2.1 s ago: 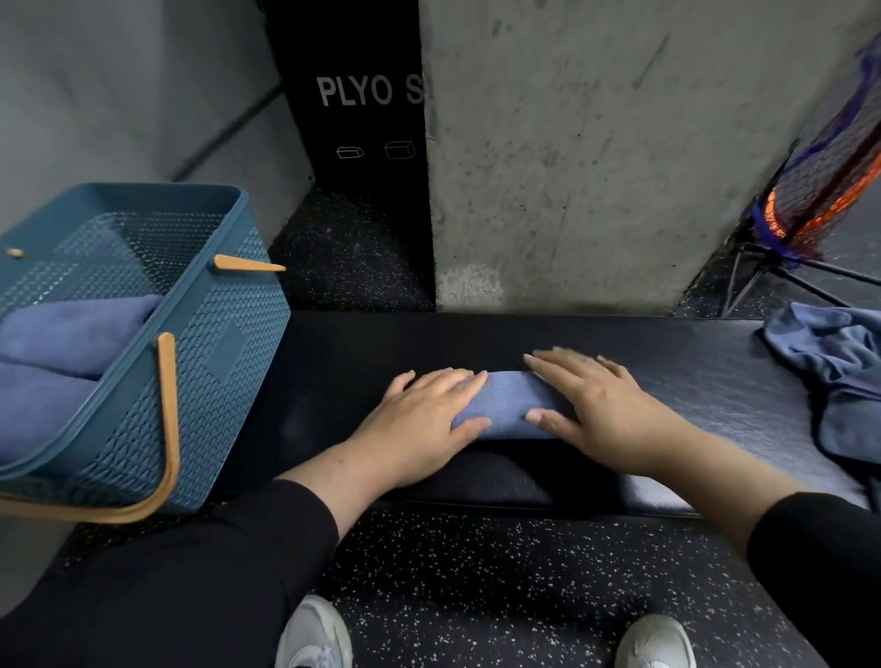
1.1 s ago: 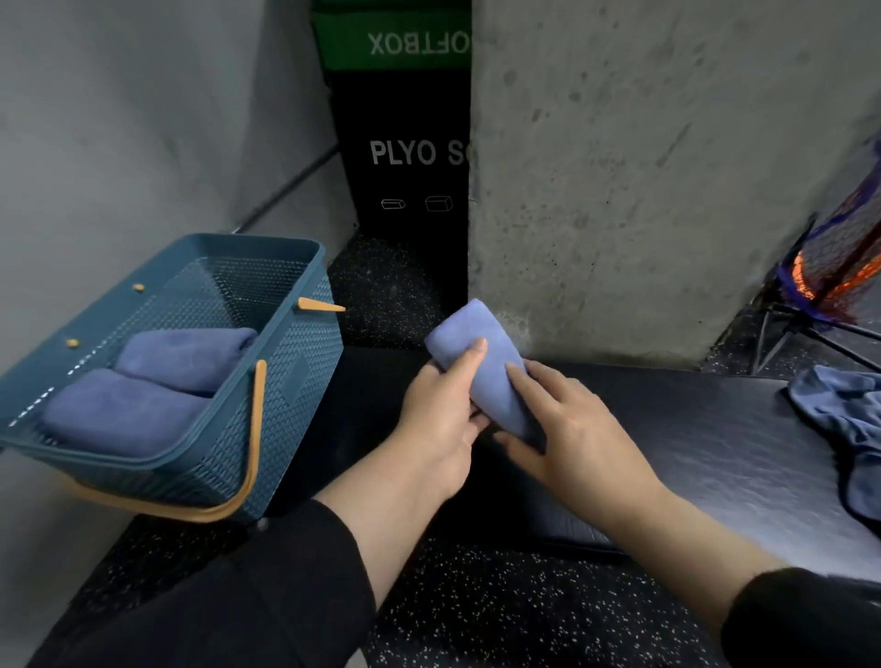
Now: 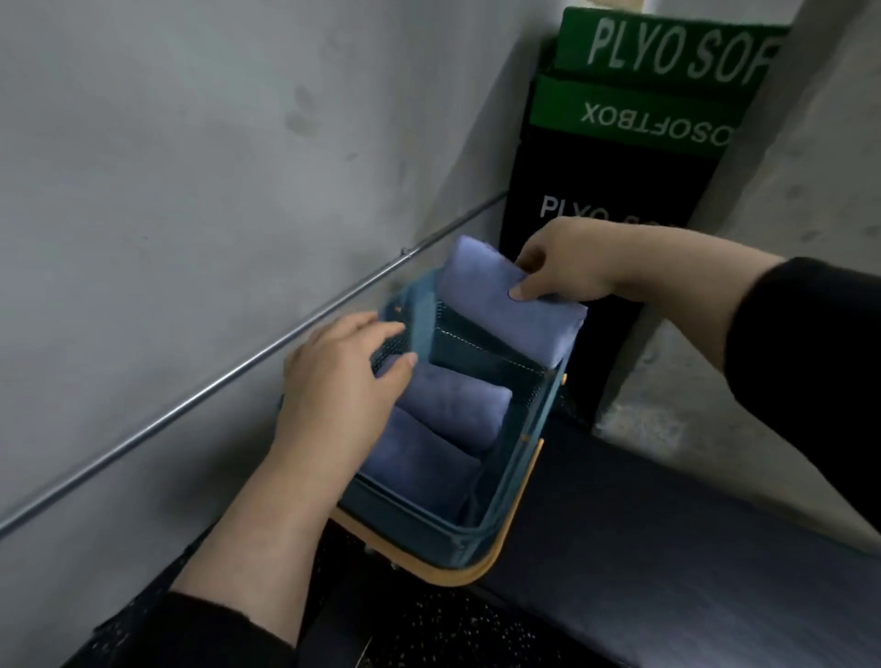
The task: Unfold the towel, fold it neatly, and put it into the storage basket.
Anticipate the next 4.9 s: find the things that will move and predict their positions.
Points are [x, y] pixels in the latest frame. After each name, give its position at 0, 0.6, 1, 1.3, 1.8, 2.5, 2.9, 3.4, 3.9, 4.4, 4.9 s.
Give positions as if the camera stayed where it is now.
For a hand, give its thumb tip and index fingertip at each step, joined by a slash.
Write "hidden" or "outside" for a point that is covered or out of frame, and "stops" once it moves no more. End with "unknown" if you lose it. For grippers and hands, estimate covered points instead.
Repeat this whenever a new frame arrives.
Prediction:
blue towel: [509, 303] [475, 345] [466, 365] [461, 381] stops
left hand: [409, 351]/[396, 326] [472, 392]/[461, 364] [455, 412]/[478, 401] [438, 415]/[471, 408] [446, 413]/[472, 400] [451, 406]/[477, 388] [449, 401]/[476, 368] [702, 305]/[702, 283] outside outside outside
right hand: [506, 291]/[526, 292] [476, 341]/[500, 335] [478, 357]/[482, 358] [468, 380]/[474, 381] [453, 372]/[450, 380] [466, 381]/[455, 382] [457, 359]/[449, 359] [723, 297]/[702, 304] outside outside outside

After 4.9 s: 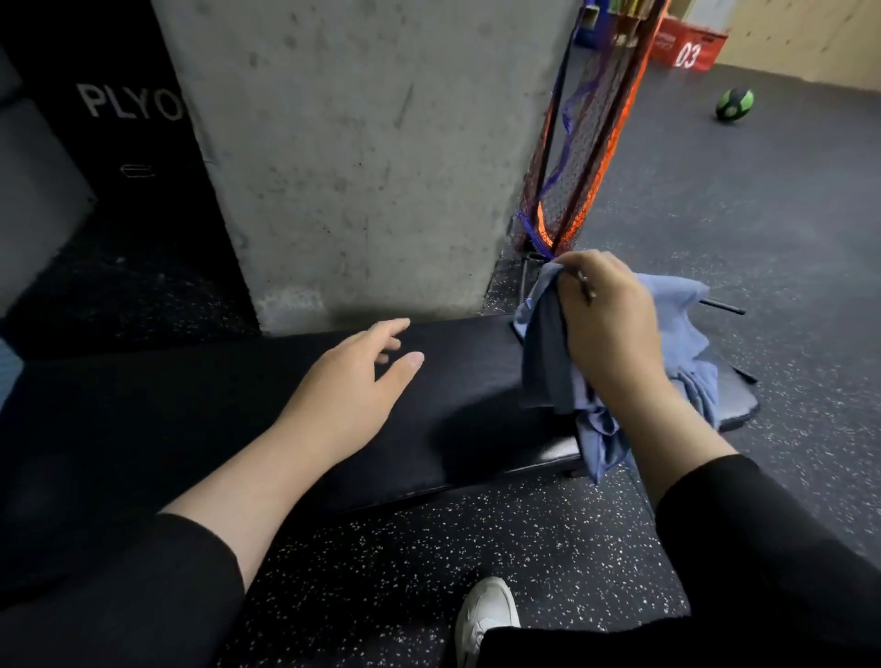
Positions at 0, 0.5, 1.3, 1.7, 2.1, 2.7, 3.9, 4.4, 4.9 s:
blue towel: [557, 344] [247, 390] [101, 386] [100, 447] [176, 442] [183, 463] [291, 443] [280, 435] [298, 438]
left hand: [416, 353]/[412, 317] [227, 324]/[212, 365] [104, 288]/[109, 324] [177, 289]/[176, 300] [255, 373]/[252, 348] [81, 314]/[82, 340] [257, 429]/[268, 389] [226, 383]/[210, 392] [296, 374]/[291, 336]
right hand: [570, 273]/[556, 266] [305, 297]/[303, 310] [254, 259]/[248, 286] [200, 282]/[249, 324] [259, 241]/[256, 277] [396, 229]/[389, 262] [350, 421]/[373, 377] [365, 368]/[363, 351] [371, 335]/[383, 332]

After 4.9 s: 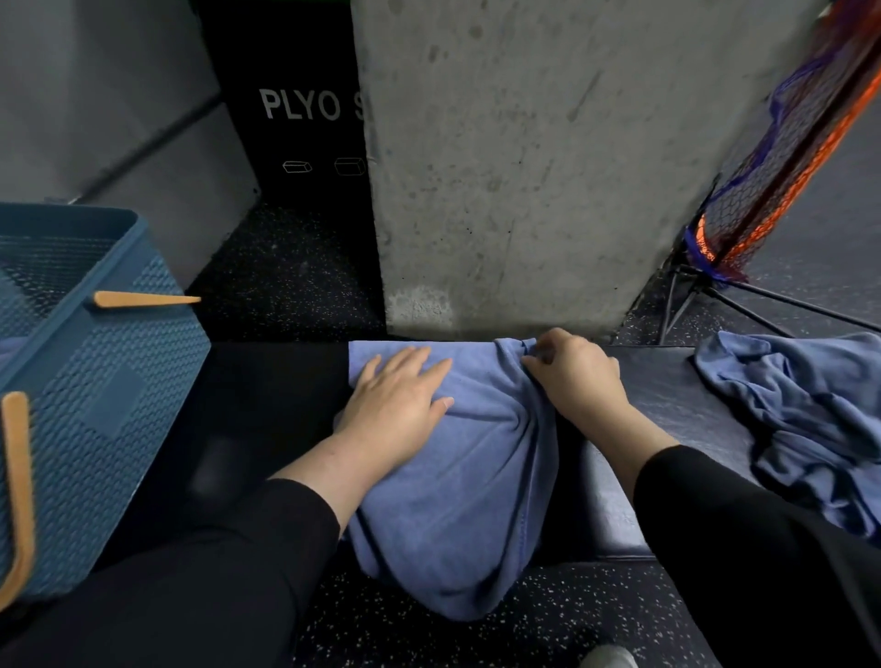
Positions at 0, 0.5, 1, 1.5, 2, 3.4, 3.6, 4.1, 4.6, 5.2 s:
blue towel: [457, 468] [459, 460] [446, 461] [448, 464] [461, 459] [467, 436] [467, 434] [462, 442] [455, 493] [449, 431]
left hand: [450, 391]/[446, 348] [450, 394]/[447, 356] [396, 399]/[398, 393] [392, 396]/[395, 388] [406, 446]/[393, 388] [354, 519]/[350, 519] [333, 489]/[329, 516] [343, 516]/[321, 506] [320, 479]/[309, 529] [351, 366]/[337, 391]
right hand: [528, 356]/[539, 354] [566, 328]/[554, 326] [479, 454]/[505, 411] [517, 391]/[519, 346] [489, 476]/[508, 409] [482, 546]/[511, 515] [524, 497]/[515, 486] [572, 499]/[566, 508] [575, 483]/[604, 518] [538, 366]/[559, 393]

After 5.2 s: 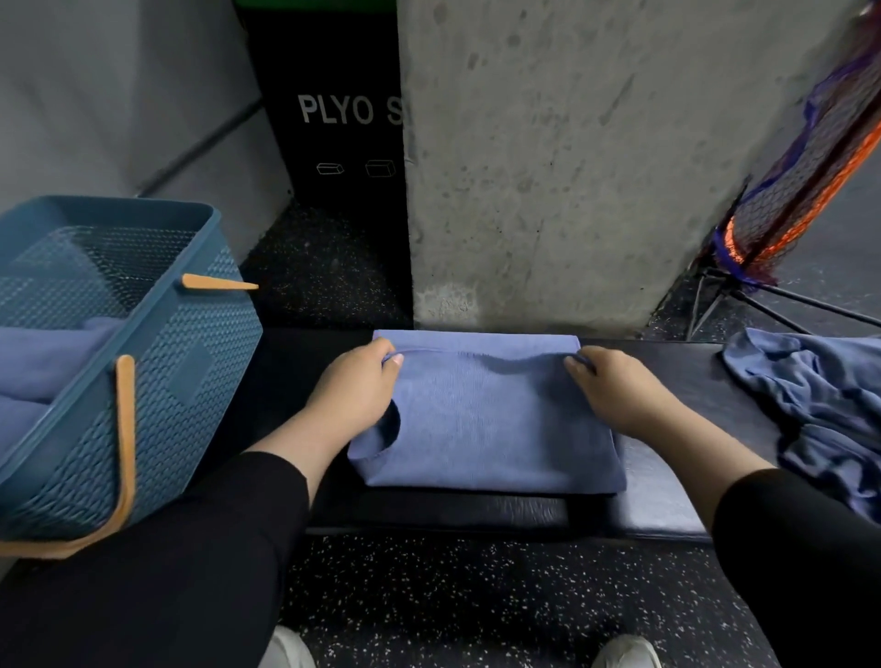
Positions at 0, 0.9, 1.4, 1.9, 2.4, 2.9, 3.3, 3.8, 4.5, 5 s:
blue towel: [485, 413] [489, 482] [477, 415] [481, 454] [500, 485] [486, 454] [487, 463] [480, 453] [479, 447] [482, 442]
left hand: [394, 350]/[381, 373] [389, 428]/[355, 456] [381, 308]/[369, 339] [396, 368]/[373, 392] [392, 382]/[364, 413] [388, 368]/[370, 392] [382, 357]/[365, 383] [386, 350]/[374, 364] [382, 343]/[381, 337] [390, 328]/[378, 343]
right hand: [570, 355]/[589, 382] [593, 419]/[584, 446] [565, 319]/[566, 354] [565, 374]/[589, 405] [586, 389]/[595, 417] [564, 367]/[583, 398] [582, 358]/[606, 389] [559, 355]/[562, 362] [559, 345]/[554, 352] [560, 338]/[554, 340]

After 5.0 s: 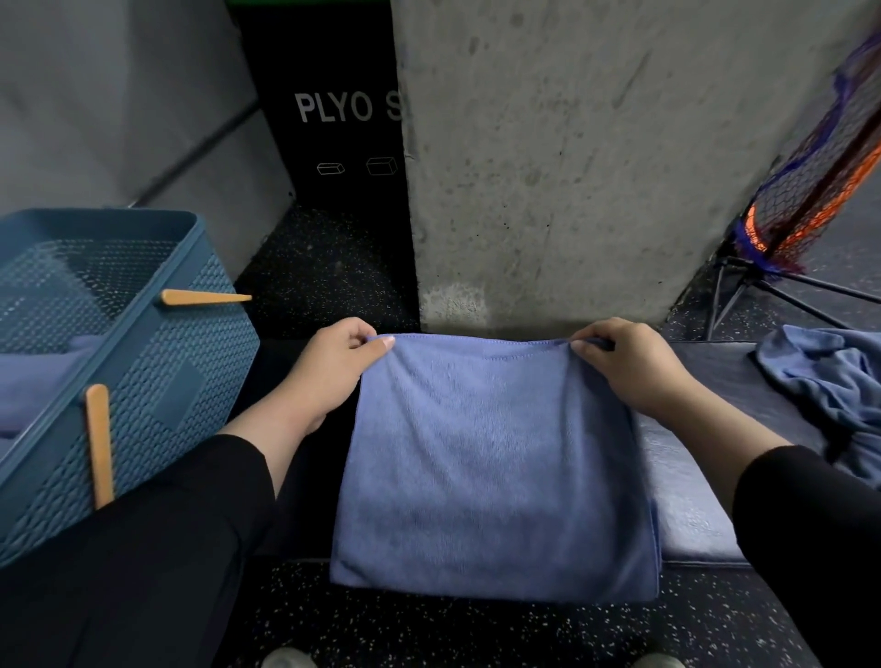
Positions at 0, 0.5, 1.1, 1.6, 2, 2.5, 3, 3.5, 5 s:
blue towel: [496, 466] [509, 507] hidden hidden [525, 453] [505, 469] [505, 469] [497, 453] [524, 505]
left hand: [392, 337]/[380, 354] [337, 298]/[313, 328] [211, 251]/[192, 306] [277, 250]/[257, 315] [377, 286]/[352, 311] [452, 404]/[445, 366] [456, 424]/[451, 373] [452, 518]/[430, 490] [341, 491]/[344, 510]
right hand: [577, 342]/[570, 344] [658, 323]/[657, 328] outside [864, 219]/outside [620, 263]/[640, 294] [545, 366]/[555, 347] [520, 448]/[525, 390] [541, 468]/[554, 460] [700, 485]/[683, 494]

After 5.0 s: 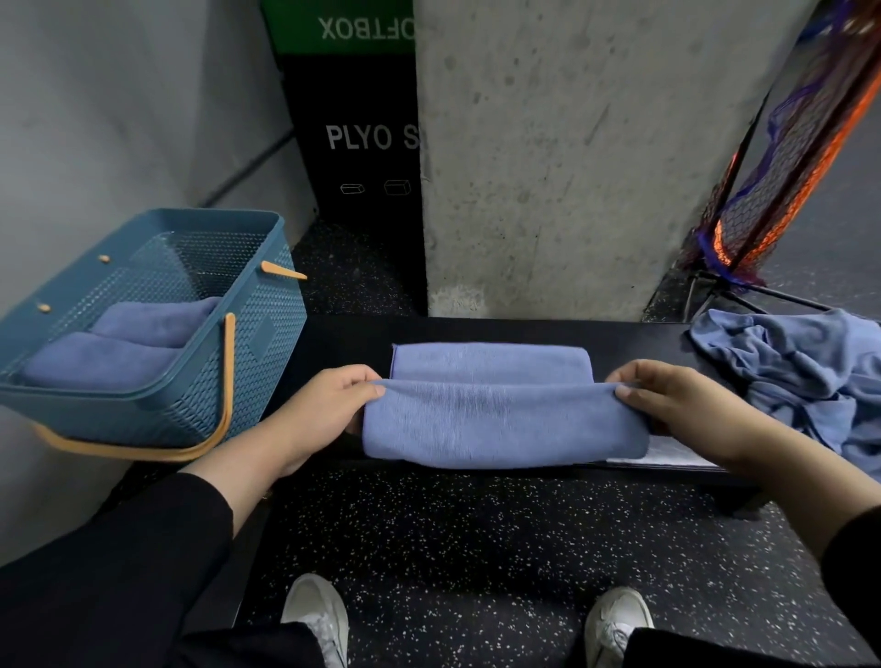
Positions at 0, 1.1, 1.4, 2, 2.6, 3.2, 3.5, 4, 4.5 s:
blue towel: [501, 406] [493, 398] [482, 396] [468, 379] [466, 368] [479, 404] [484, 395] stops
left hand: [381, 387]/[381, 405] [420, 347]/[422, 324] [433, 372]/[441, 360] [415, 404]/[428, 388] [439, 445]/[438, 411] [439, 385]/[444, 373] [450, 364]/[446, 356] [465, 411]/[470, 369] [450, 421]/[451, 392]
right hand: [616, 391]/[606, 397] [564, 342]/[574, 328] [494, 410]/[503, 410] [502, 386]/[498, 378] [499, 415]/[500, 420] [527, 376]/[533, 392] [531, 361]/[540, 377] [503, 420]/[500, 379] [502, 461]/[504, 421]

